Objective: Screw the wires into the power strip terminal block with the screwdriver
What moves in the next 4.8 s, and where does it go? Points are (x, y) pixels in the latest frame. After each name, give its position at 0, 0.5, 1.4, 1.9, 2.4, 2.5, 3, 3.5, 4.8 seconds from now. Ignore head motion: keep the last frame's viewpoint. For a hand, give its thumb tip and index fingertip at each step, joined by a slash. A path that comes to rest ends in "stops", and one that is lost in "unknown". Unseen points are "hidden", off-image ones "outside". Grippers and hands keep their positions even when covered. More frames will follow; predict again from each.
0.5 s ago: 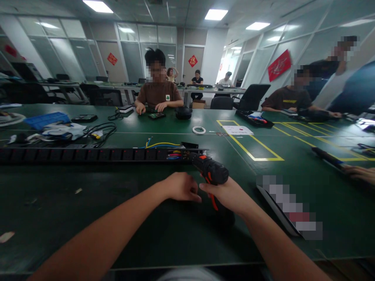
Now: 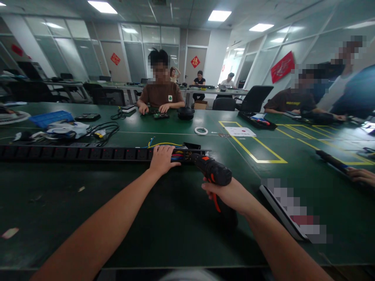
black and orange cordless screwdriver: (218, 187) (221, 186) (221, 186) (221, 185) (219, 185) (219, 185) (220, 186) (222, 183) (225, 180)
right hand: (201, 187)/(204, 185) (202, 183)/(205, 183) (205, 185)/(205, 183) (203, 184)/(203, 179) (203, 186)/(204, 183) (203, 186)/(204, 183) (203, 186)/(205, 183) (205, 185)/(205, 181) (209, 183)/(210, 181)

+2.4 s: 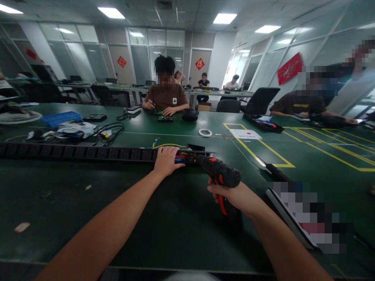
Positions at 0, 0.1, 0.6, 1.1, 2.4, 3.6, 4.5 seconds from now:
black and orange cordless screwdriver: (225, 188) (225, 188) (225, 189) (227, 186) (231, 183) hidden (232, 184)
right hand: (208, 189)/(209, 185) (208, 188)/(209, 185) (209, 188)/(210, 186) (211, 188)/(210, 183) (215, 185)/(215, 184) unknown

